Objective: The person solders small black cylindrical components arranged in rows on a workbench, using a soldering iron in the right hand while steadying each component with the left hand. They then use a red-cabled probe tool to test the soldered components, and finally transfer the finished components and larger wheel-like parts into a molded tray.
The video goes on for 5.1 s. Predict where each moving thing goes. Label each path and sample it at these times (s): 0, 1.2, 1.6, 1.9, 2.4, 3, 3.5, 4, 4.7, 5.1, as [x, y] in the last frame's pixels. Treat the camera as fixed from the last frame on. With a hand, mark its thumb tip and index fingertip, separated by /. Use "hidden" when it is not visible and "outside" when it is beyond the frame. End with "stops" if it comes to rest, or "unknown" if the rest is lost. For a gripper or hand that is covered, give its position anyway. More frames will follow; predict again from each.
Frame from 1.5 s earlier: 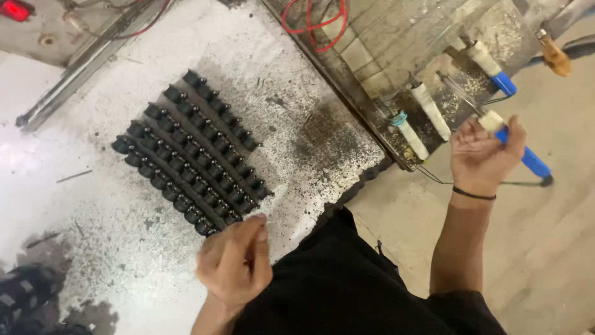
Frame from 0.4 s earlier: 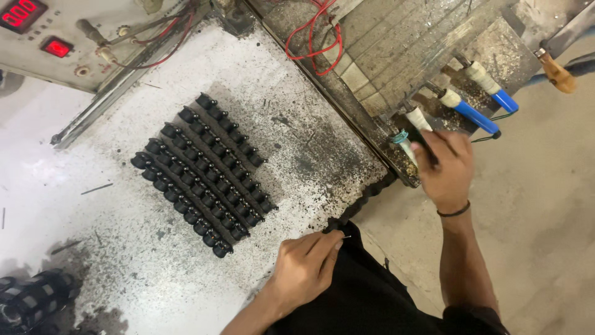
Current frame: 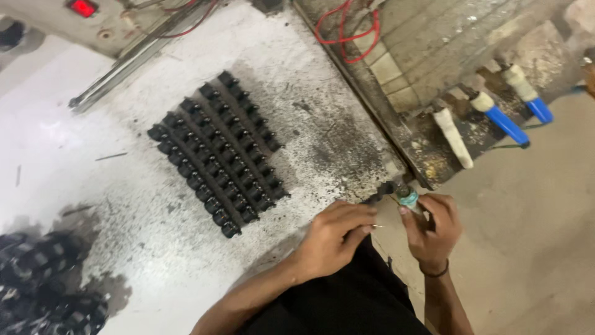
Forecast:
blue-handled soldering iron with long tape wrap: [520, 84] [550, 70] [514, 192] [331, 165] [280, 86] [310, 37] [278, 50] [233, 47] [241, 41] [247, 44]
white soldering iron with teal collar: [412, 204] [461, 137] stops
thin solder wire: [377, 226] [373, 235] [385, 225] [358, 187] [203, 157] [218, 44] [198, 51] [162, 54] [155, 52] [162, 55]
left hand: [368, 229]/[371, 223] [364, 235]/[370, 232] [371, 227]/[380, 220] [350, 189]/[357, 180] [172, 166]/[190, 151] [211, 62]/[213, 49] [189, 68]/[193, 57] [155, 63]/[156, 65] [151, 67]/[155, 62] [156, 65]/[159, 59]
right hand: [403, 206]/[419, 200] [545, 92]/[562, 81] [491, 205]/[523, 204] [364, 211]/[370, 207] [308, 99]/[278, 66] [299, 40]/[295, 28] [268, 50]/[266, 39] [224, 41]/[224, 35] [232, 38]/[230, 31] [234, 41]/[232, 33]

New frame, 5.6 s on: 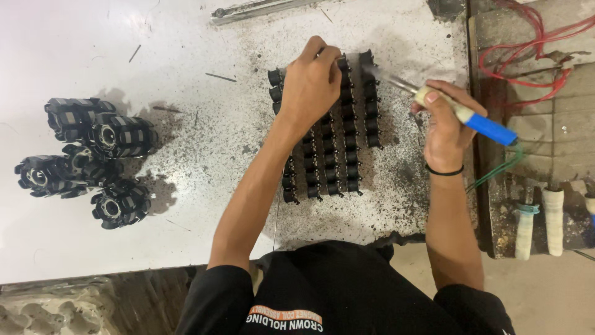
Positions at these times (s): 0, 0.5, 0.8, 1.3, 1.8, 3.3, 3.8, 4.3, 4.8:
blue-handled soldering iron with long tape wrap: [439, 102] [426, 99] [424, 91] [429, 87] [434, 80] [445, 73] [439, 73] [430, 93] [429, 97]
thin solder wire: [341, 57] [349, 66] [348, 62] [350, 56] [355, 51] [359, 45] [359, 44] [348, 55] [352, 61]
left hand: [335, 67]/[337, 63] [340, 72]/[345, 68] [342, 64]/[343, 64] [341, 62]/[345, 57] [345, 57]/[348, 53] [350, 52]/[355, 48] [351, 48]/[354, 45] [335, 68]/[343, 56] [339, 73]/[346, 67]
right hand: [433, 93]/[429, 83] [416, 89]/[414, 80] [416, 82]/[413, 75] [423, 78]/[420, 69] [425, 74]/[421, 63] [436, 66]/[432, 57] [433, 65]/[430, 58] [421, 86]/[423, 75] [423, 90]/[422, 81]

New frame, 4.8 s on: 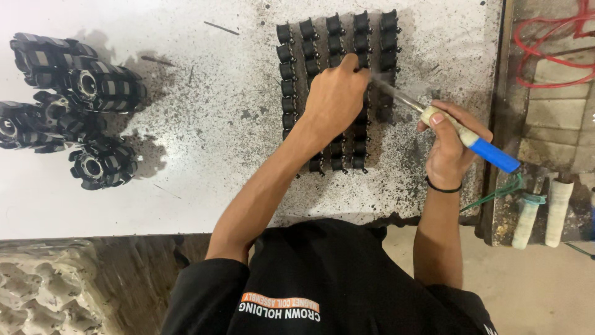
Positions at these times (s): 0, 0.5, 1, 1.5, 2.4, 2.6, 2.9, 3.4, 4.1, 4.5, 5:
blue-handled soldering iron with long tape wrap: [444, 124] [445, 128] [447, 130] [447, 157] [451, 163] [451, 163] [455, 164] [442, 194] [452, 192] [458, 195] [474, 198]
thin solder wire: [369, 74] [369, 81] [372, 80] [369, 105] [371, 109] [370, 111] [373, 111] [371, 136] [375, 140] stops
left hand: [354, 85]/[362, 79] [357, 87]/[366, 84] [362, 86]/[365, 81] [355, 115]/[364, 106] [359, 120]/[365, 116] [359, 119]/[364, 117] [363, 119]/[363, 111] [359, 144]/[366, 136] [363, 151]/[369, 144] stops
right hand: [439, 117]/[439, 106] [447, 121]/[447, 109] [443, 123]/[443, 111] [440, 150]/[445, 139] [445, 156]/[445, 143] [444, 157]/[446, 144] [456, 160]/[455, 149] [437, 186]/[442, 173] [447, 185]/[448, 172] [452, 188]/[451, 176] [472, 193]/[470, 178]

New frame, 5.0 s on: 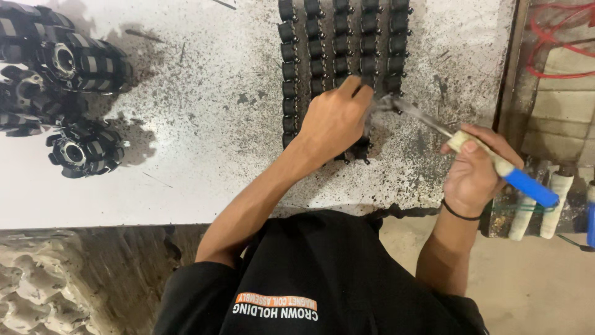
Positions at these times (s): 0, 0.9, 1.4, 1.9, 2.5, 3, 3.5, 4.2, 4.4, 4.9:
blue-handled soldering iron with long tape wrap: [473, 151] [448, 170] [455, 172] [447, 176] [446, 198] [449, 197] [453, 202] [456, 202] [473, 204] [456, 224]
thin solder wire: [374, 96] [372, 122] [369, 123] [371, 124] [368, 147] [372, 147] [374, 146] [379, 148] [377, 146] [376, 169]
left hand: [361, 106]/[364, 98] [358, 136]/[364, 124] [357, 134]/[365, 125] [358, 131]/[363, 125] [353, 159]/[362, 147] [362, 163]/[368, 147] [360, 160]/[368, 147] [363, 159]/[372, 147] [368, 157]/[370, 150] [359, 181]/[371, 167]
right hand: [472, 145]/[470, 131] [449, 165]/[444, 152] [455, 168]/[451, 155] [448, 173]/[445, 160] [446, 195]/[443, 182] [450, 191]/[445, 178] [454, 196]/[453, 181] [454, 199]/[454, 188] [475, 201]/[474, 188] [457, 218]/[450, 207]

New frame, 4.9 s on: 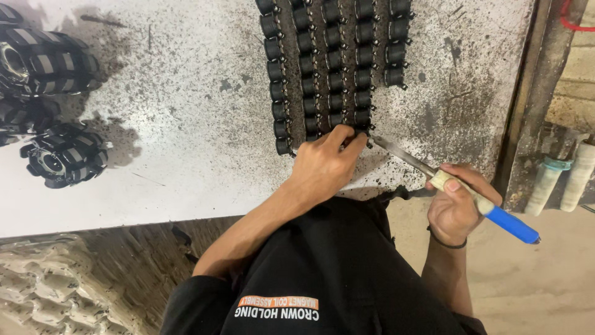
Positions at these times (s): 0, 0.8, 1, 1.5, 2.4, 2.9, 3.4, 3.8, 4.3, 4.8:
blue-handled soldering iron with long tape wrap: [456, 189] [461, 188] [466, 187] [470, 188] [543, 36] [524, 21] [519, 21] [524, 22] [520, 23] [526, 24]
thin solder wire: [368, 137] [372, 136] [374, 136] [380, 137] [409, 30] outside outside stops
left hand: [350, 150]/[362, 134] [356, 149]/[367, 135] [357, 150]/[369, 136] [362, 152]/[374, 137] outside outside outside outside outside outside
right hand: [456, 184]/[450, 172] [463, 183]/[456, 171] [466, 184]/[459, 169] [469, 185]/[461, 173] [544, 23]/[547, 7] [522, 12]/outside [519, 8]/outside [523, 9]/outside [521, 13]/outside [523, 15]/outside

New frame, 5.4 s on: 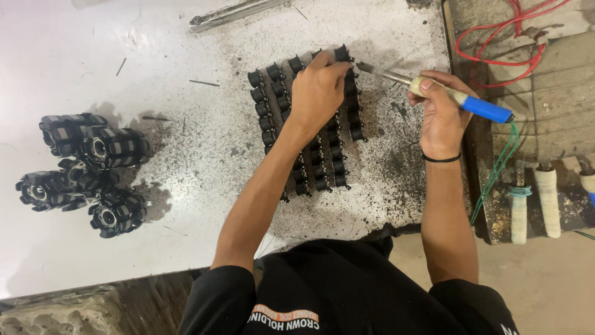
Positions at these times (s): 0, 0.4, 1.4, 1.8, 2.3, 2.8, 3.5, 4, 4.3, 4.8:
blue-handled soldering iron with long tape wrap: [432, 90] [433, 92] [435, 95] [451, 109] [438, 114] [442, 114] [437, 116] [439, 140] stops
thin solder wire: [353, 64] [353, 67] [353, 66] [347, 71] [360, 87] [358, 83] [358, 84] [358, 101] stops
left hand: [341, 72]/[348, 66] [346, 70]/[348, 69] [344, 71]/[347, 69] [342, 76]/[344, 67] [350, 89]/[355, 86] [351, 89]/[352, 89] [349, 88]/[351, 87] [347, 110]/[353, 102] [350, 108]/[356, 104] [351, 108]/[356, 103]
right hand: [427, 82]/[424, 75] [427, 83]/[423, 75] [429, 88]/[426, 79] [449, 99]/[445, 93] [434, 107]/[429, 99] [439, 105]/[434, 100] [433, 108]/[430, 101] [438, 133]/[434, 124] stops

